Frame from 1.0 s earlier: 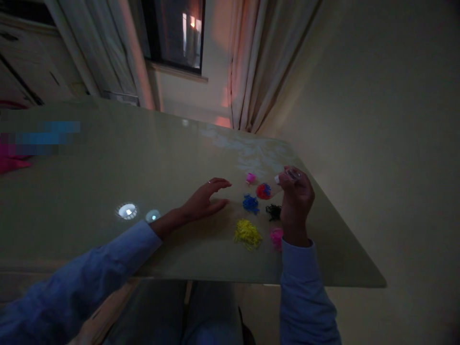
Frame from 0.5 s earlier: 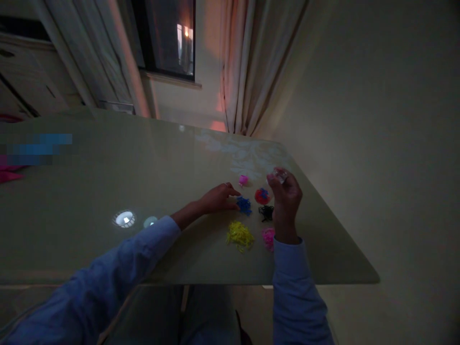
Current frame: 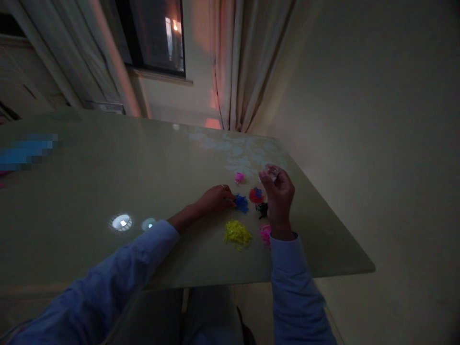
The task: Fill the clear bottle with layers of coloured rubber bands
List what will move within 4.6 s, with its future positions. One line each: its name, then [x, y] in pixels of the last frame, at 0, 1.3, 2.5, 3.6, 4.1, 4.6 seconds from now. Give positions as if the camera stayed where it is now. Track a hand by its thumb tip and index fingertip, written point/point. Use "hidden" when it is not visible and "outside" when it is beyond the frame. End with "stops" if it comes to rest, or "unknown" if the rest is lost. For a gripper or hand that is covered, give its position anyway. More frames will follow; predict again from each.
left hand: [234, 206]/[237, 202] [233, 210]/[234, 204] [231, 204]/[232, 204] [236, 192]/[229, 193] [229, 199]/[233, 200] [239, 193]/[234, 195]
right hand: [261, 172]/[266, 169] [263, 171]/[266, 170] [260, 172]/[264, 171] [252, 175]/[257, 172] stops

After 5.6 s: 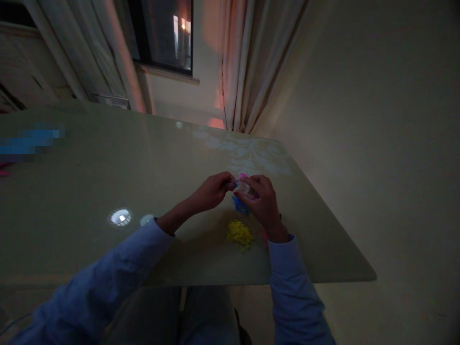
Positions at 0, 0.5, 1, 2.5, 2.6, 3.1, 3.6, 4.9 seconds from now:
clear bottle: [246, 193] [244, 195] [244, 195] [240, 193] [239, 191] [223, 177] [222, 176] [227, 177]
left hand: [231, 186]/[231, 189] [232, 189]/[235, 194] [234, 187]/[239, 186] [243, 200]/[240, 189] [243, 197]/[238, 187] [230, 182]/[225, 173] [228, 182]/[224, 172] [234, 183]/[228, 175]
right hand: [237, 190]/[238, 179] [232, 194]/[233, 183] [232, 194]/[235, 181] [245, 192]/[242, 175] [251, 187]/[246, 171] [249, 197]/[248, 188] [250, 214]/[248, 199] [247, 203]/[245, 202]

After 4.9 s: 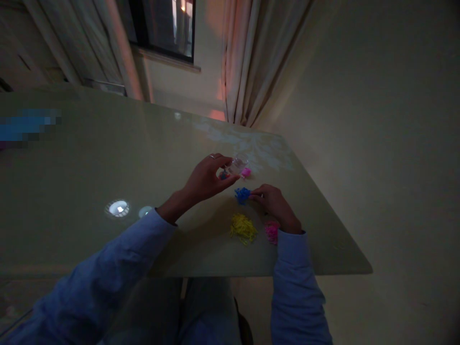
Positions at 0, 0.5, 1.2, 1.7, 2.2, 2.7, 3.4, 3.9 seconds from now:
clear bottle: [231, 170] [232, 169] [232, 171] [234, 181] [235, 186] [236, 186] [242, 184] [253, 180]
pinch of blue rubber bands: hidden hidden [250, 188] [259, 175] [251, 179] hidden hidden hidden
left hand: [238, 176]/[232, 168] [238, 176]/[233, 166] [238, 177]/[234, 167] [234, 187]/[236, 174] [236, 190]/[238, 179] [238, 191]/[239, 180] [246, 189]/[238, 180] [243, 192]/[242, 170]
right hand: [250, 197]/[248, 196] [248, 195]/[246, 196] [250, 187]/[249, 187] [257, 177]/[256, 176] [249, 183]/[251, 182] [263, 172]/[253, 178] [240, 187]/[245, 170] [255, 175]/[257, 172]

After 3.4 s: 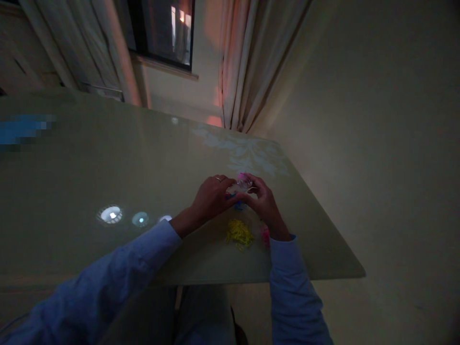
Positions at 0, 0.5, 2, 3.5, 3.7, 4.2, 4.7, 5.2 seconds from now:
clear bottle: [238, 190] [248, 186] [261, 194] [256, 192] [252, 192] [243, 194] stops
left hand: [242, 195]/[234, 185] [239, 198]/[238, 176] [236, 199]/[239, 198] [236, 182]/[230, 187] [234, 177]/[227, 182] [233, 184]/[230, 187] [237, 188]/[236, 190] [241, 186]/[242, 187]
right hand: [236, 193]/[241, 176] [251, 181]/[253, 178] [252, 182]/[257, 180] [249, 184]/[253, 179] [244, 188]/[248, 180] [236, 195]/[237, 184] [232, 199]/[234, 185] [233, 198]/[235, 185]

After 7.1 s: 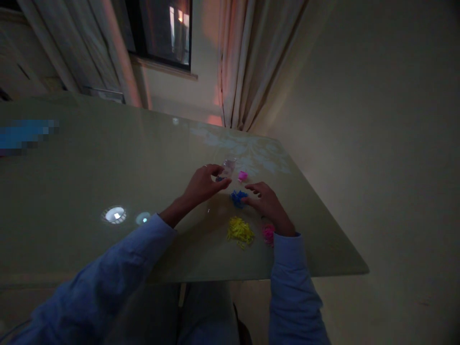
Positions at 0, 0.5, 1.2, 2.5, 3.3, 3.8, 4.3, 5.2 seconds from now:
clear bottle: [224, 172] [223, 172] [225, 175] [229, 186] [230, 187] [230, 188] [231, 188] [240, 190]
pinch of blue rubber bands: hidden hidden hidden [251, 179] [246, 178] [243, 185] [243, 186] hidden
left hand: [229, 181]/[224, 174] [229, 180]/[223, 173] [231, 182]/[225, 178] [226, 190]/[226, 181] [228, 192]/[228, 182] [227, 193]/[228, 183] [228, 194]/[229, 183] [241, 191]/[245, 188]
right hand: [241, 196]/[243, 186] [242, 207]/[240, 200] [240, 200]/[239, 203] [253, 180]/[252, 183] [247, 179]/[247, 181] [244, 186]/[245, 186] [246, 183]/[246, 183] [250, 178]/[247, 175]

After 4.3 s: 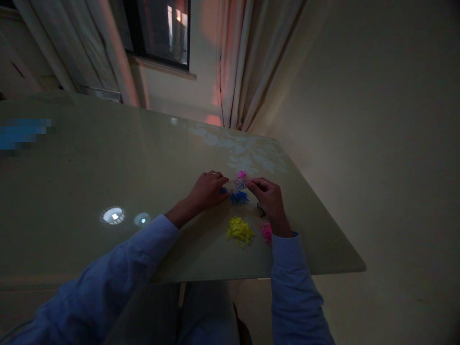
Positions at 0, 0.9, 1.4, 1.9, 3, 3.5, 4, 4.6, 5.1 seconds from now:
clear bottle: [231, 188] [239, 189] [240, 190] [242, 189] [261, 186] [260, 187] stops
pinch of blue rubber bands: hidden hidden hidden hidden hidden hidden hidden [232, 189] [230, 176]
left hand: [228, 193]/[228, 183] [241, 190]/[245, 187] [244, 197]/[243, 193] [245, 201]/[241, 189] [226, 194]/[235, 193] [231, 195]/[233, 197] [232, 194]/[233, 196] [228, 187]/[231, 190] [232, 176]/[229, 179]
right hand: [246, 183]/[245, 182] [249, 178]/[246, 174] [241, 185]/[243, 173] [239, 188]/[244, 176] [260, 175]/[266, 172] [259, 175]/[264, 173] [259, 175]/[265, 172] [257, 176]/[263, 173] [251, 180]/[257, 173]

